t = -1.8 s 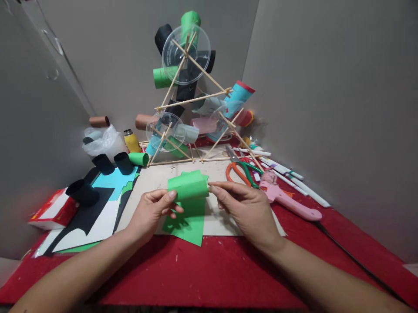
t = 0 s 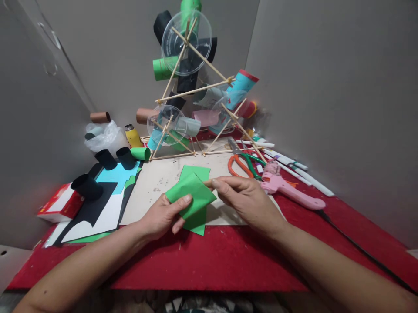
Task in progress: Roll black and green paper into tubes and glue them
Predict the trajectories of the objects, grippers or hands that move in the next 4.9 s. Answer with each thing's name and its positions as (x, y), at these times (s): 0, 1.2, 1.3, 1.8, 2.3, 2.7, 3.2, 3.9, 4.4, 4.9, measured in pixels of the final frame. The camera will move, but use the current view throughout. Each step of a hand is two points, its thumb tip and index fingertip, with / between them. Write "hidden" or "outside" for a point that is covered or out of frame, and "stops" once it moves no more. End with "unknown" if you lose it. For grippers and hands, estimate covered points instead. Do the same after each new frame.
green paper tube: (189, 195) (185, 195) (187, 201) (190, 202) (186, 202) (186, 202) (188, 202) (185, 259) (189, 245) (209, 201)
left hand: (193, 196)/(196, 209) (181, 200)/(182, 199) (183, 208)/(187, 204) (186, 213)/(192, 201) (169, 203)/(169, 203) (174, 205)/(176, 203) (190, 219)/(196, 209) (172, 221)/(175, 223) (177, 210)/(180, 212) (175, 197)/(181, 189)
right hand: (211, 181)/(206, 192) (218, 169)/(215, 170) (219, 170)/(215, 170) (215, 174)/(209, 176) (209, 197)/(203, 193) (212, 193)/(203, 181) (267, 198)/(258, 184) (194, 213)/(191, 212) (197, 212)/(194, 211) (209, 195)/(211, 187)

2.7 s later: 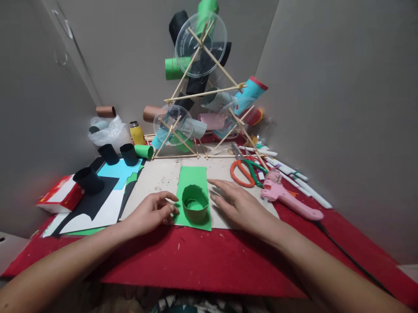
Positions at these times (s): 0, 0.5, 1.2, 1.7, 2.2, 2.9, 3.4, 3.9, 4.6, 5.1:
green paper tube: (195, 203) (193, 202) (191, 258) (194, 244) (213, 203) (202, 212) (221, 191) (198, 200) (183, 187) (177, 188)
left hand: (177, 204)/(178, 203) (193, 219)/(199, 210) (177, 220)/(179, 222) (182, 209)/(184, 211) (180, 197)/(185, 189) (187, 237)/(203, 231) (171, 194)/(178, 188) unknown
right hand: (215, 195)/(206, 183) (269, 205)/(261, 190) (200, 214)/(195, 213) (202, 213)/(197, 211) (213, 197)/(214, 190) (212, 197)/(216, 191) (245, 180)/(252, 175) (225, 213)/(228, 210) (285, 196)/(283, 185) (296, 200)/(292, 186)

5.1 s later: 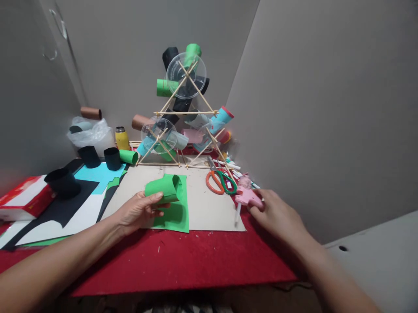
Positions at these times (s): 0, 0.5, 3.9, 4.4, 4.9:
green paper tube: (163, 190) (169, 198) (160, 190) stops
pink hot glue gun: (248, 195) (248, 199) hidden (196, 188) (199, 190)
left hand: (165, 194)/(162, 199) (168, 202)/(173, 201) (159, 186)/(165, 191) stops
right hand: (253, 204)/(251, 193) (221, 199)/(219, 210) unknown

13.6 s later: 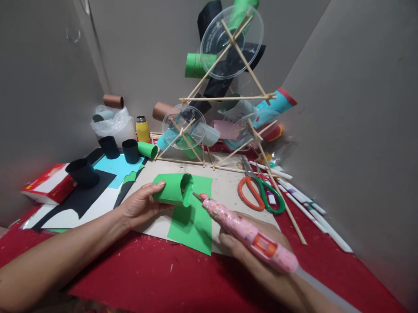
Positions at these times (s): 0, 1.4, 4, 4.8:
green paper tube: (173, 190) (178, 198) stops
pink hot glue gun: hidden (248, 226) (240, 236) (244, 233)
left hand: (166, 183)/(173, 184) (176, 200)/(184, 198) (174, 196)/(181, 195) (176, 197)/(183, 197)

